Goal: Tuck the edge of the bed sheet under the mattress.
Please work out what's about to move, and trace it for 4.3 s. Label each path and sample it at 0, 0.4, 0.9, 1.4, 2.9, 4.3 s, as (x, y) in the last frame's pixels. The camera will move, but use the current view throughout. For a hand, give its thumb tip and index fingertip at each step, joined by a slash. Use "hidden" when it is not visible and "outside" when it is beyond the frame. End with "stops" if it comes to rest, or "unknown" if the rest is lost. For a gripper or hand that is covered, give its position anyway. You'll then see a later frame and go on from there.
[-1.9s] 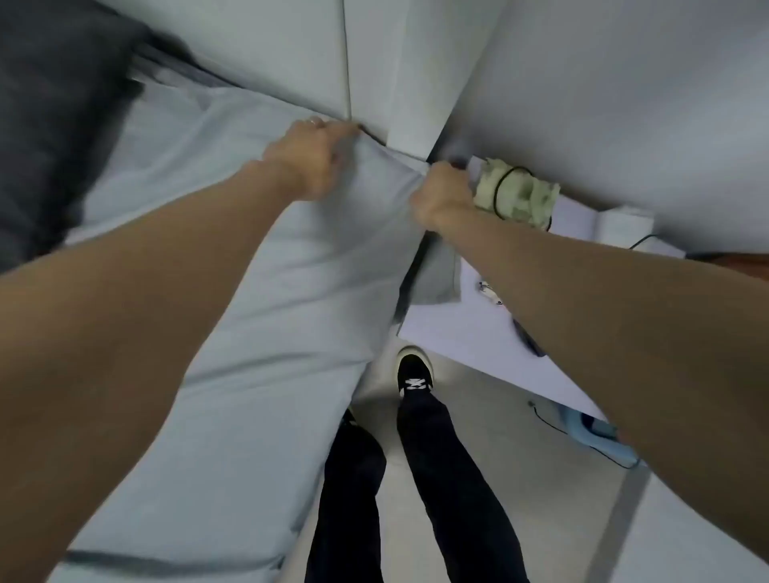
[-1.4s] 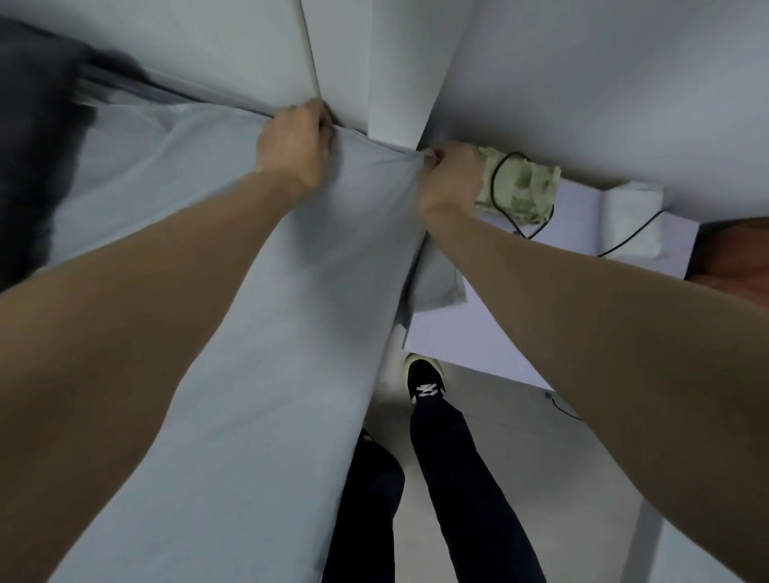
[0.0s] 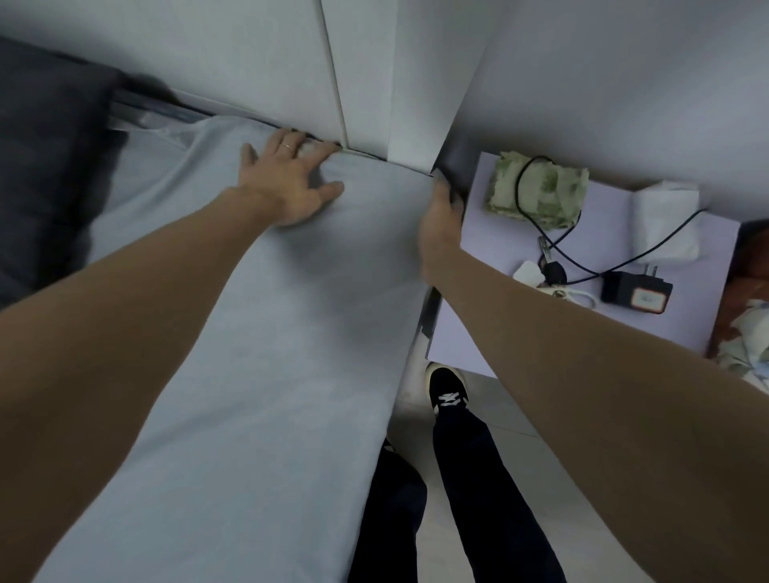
light grey bed sheet: (276, 349) (264, 385) (220, 344) (104, 474) outside hidden
left hand: (339, 186)/(331, 150) (346, 221)/(336, 177) (387, 320)/(364, 239) (292, 396)/(246, 356) outside outside
right hand: (437, 180)/(446, 193) (443, 233)/(455, 235) (433, 240)/(442, 236) (337, 341)/(339, 302) outside outside

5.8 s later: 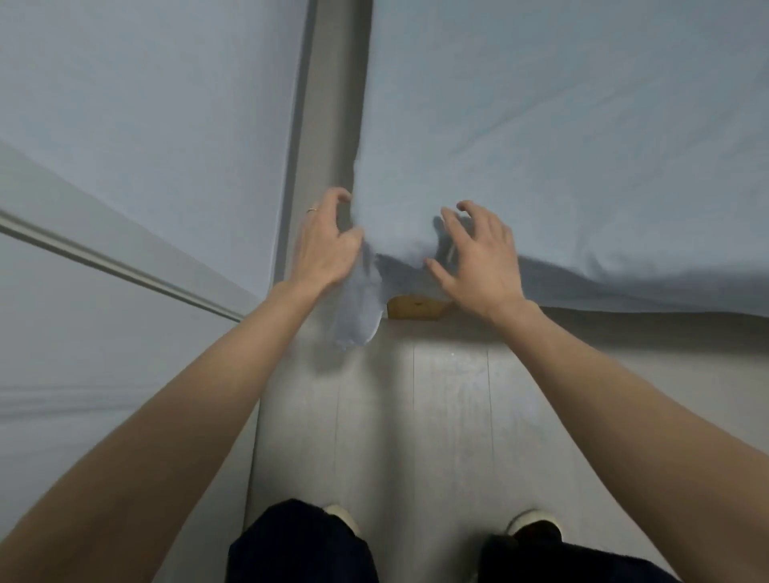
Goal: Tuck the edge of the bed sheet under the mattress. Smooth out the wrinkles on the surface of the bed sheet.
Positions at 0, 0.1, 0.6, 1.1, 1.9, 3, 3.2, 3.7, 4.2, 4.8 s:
light grey bed sheet: (565, 120) (591, 114) (622, 147) (719, 147) (707, 107) (657, 98) (704, 133) stops
left hand: (360, 232)/(353, 202) (413, 218)/(404, 186) (421, 260)/(403, 215) (468, 279)/(485, 229) (427, 272)/(441, 219) (416, 226)/(390, 180) (406, 216)/(386, 182) unknown
right hand: (433, 260)/(447, 214) (444, 265)/(451, 226) (453, 266)/(459, 244) (503, 285)/(525, 233) (505, 283)/(530, 225) (424, 216)/(429, 196) (433, 209)/(442, 185) unknown

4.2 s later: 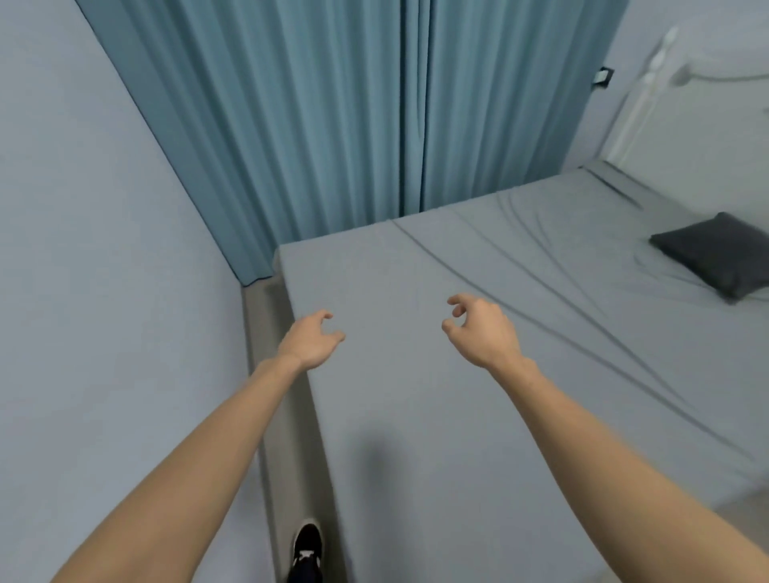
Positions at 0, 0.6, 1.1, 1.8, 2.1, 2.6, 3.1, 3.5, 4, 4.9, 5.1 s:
light grey bed sheet: (553, 331) (553, 331) (553, 331) (553, 331) (553, 331) (553, 331) (553, 331) (351, 263) (354, 265) (358, 261) (359, 261)
left hand: (341, 333)/(330, 317) (406, 240)/(411, 234) (337, 208)/(341, 205) (257, 212)/(261, 213) (263, 220)/(268, 219) (296, 204)/(305, 206) (309, 206)/(318, 211) (285, 236)/(287, 240) (280, 242)/(280, 242) (292, 242)/(287, 239) (292, 242)/(288, 238)
right hand: (447, 321)/(450, 302) (440, 235)/(466, 229) (391, 212)/(409, 206) (297, 202)/(305, 202) (298, 208)/(305, 207) (318, 202)/(328, 204) (303, 212)/(311, 218) (280, 250)/(280, 260) (283, 248)/(281, 249) stops

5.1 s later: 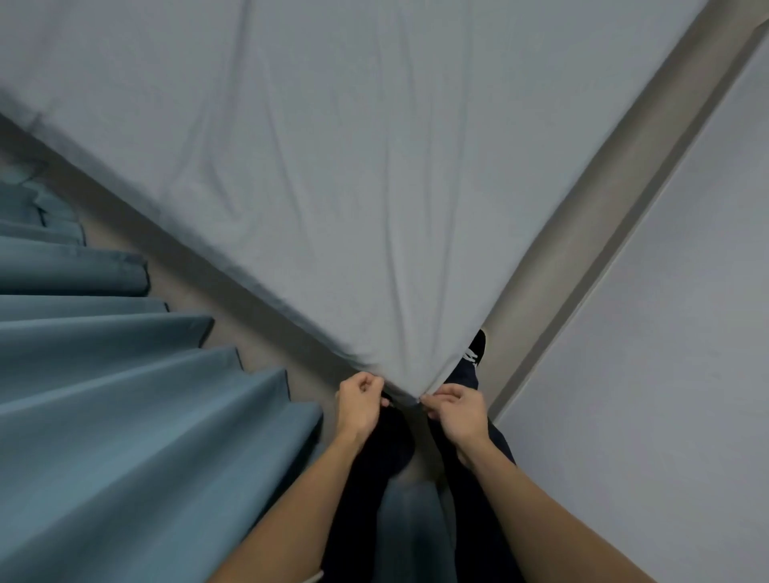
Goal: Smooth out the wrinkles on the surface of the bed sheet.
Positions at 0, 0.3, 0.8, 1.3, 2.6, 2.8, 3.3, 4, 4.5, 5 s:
light grey bed sheet: (361, 138) (362, 143) (358, 151) (352, 134) (344, 63) (334, 43) (266, 16) outside outside outside
left hand: (379, 385)/(384, 395) (378, 366)/(378, 388) (368, 381)/(373, 394) (342, 355)/(352, 366) (215, 255)/(215, 270) (192, 205)/(187, 211) (195, 132)/(179, 94) (69, 67)/(44, 41) (47, 57)/(14, 32) (155, 29)/outside
right hand: (419, 403)/(426, 401) (422, 409)/(429, 409) (421, 418)/(423, 410) (426, 407)/(420, 412) (349, 291)/(339, 229) (331, 264)/(335, 216) (282, 172)/(306, 120) (169, 110)/(191, 46) (172, 113)/(185, 42) (211, 73)/(237, 11)

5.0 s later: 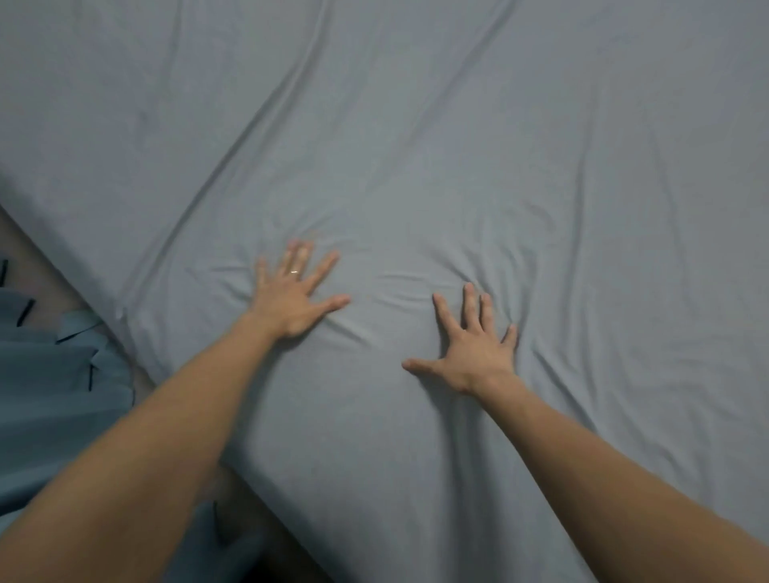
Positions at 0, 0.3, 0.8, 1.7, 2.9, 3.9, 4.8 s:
light grey bed sheet: (445, 228) (410, 200) (243, 93) (120, 19) outside outside outside
left hand: (344, 297)/(332, 253) (281, 303)/(261, 260) (142, 189)/(137, 148) (20, 138)/(3, 107) outside outside outside
right hand: (407, 363)/(441, 291) (370, 352)/(401, 275) (133, 215)/(138, 147) (48, 170)/(41, 112) outside outside outside

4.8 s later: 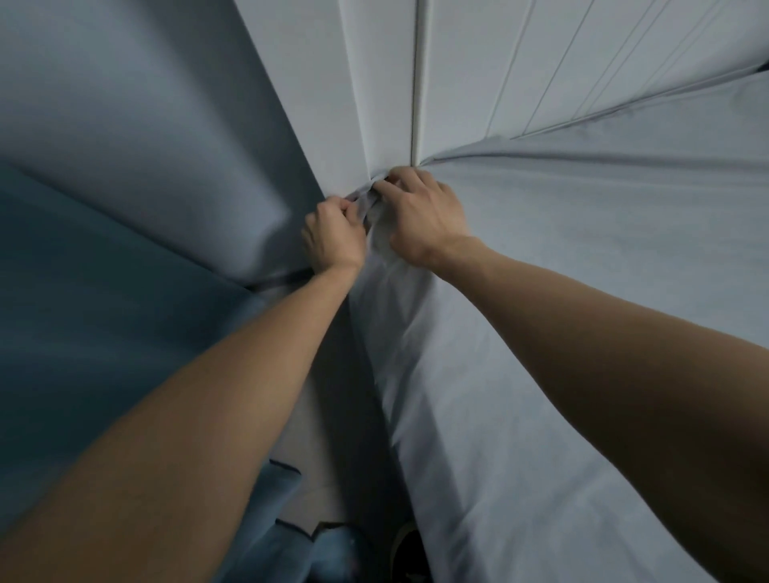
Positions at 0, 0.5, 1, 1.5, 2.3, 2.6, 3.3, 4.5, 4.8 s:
light grey bed sheet: (577, 301) (563, 309) (588, 318) (608, 360) outside outside outside outside outside
left hand: (347, 205)/(351, 210) (355, 219)/(357, 223) (339, 254)/(341, 270) (320, 259)/(320, 264) (577, 525)/(556, 423) outside outside (547, 240)/(532, 230) (493, 189)/(491, 185)
right hand: (393, 223)/(376, 183) (387, 225)/(382, 178) (424, 233)/(426, 188) (413, 291)/(430, 239) outside outside outside (638, 357)/(670, 310) (620, 331)/(652, 283)

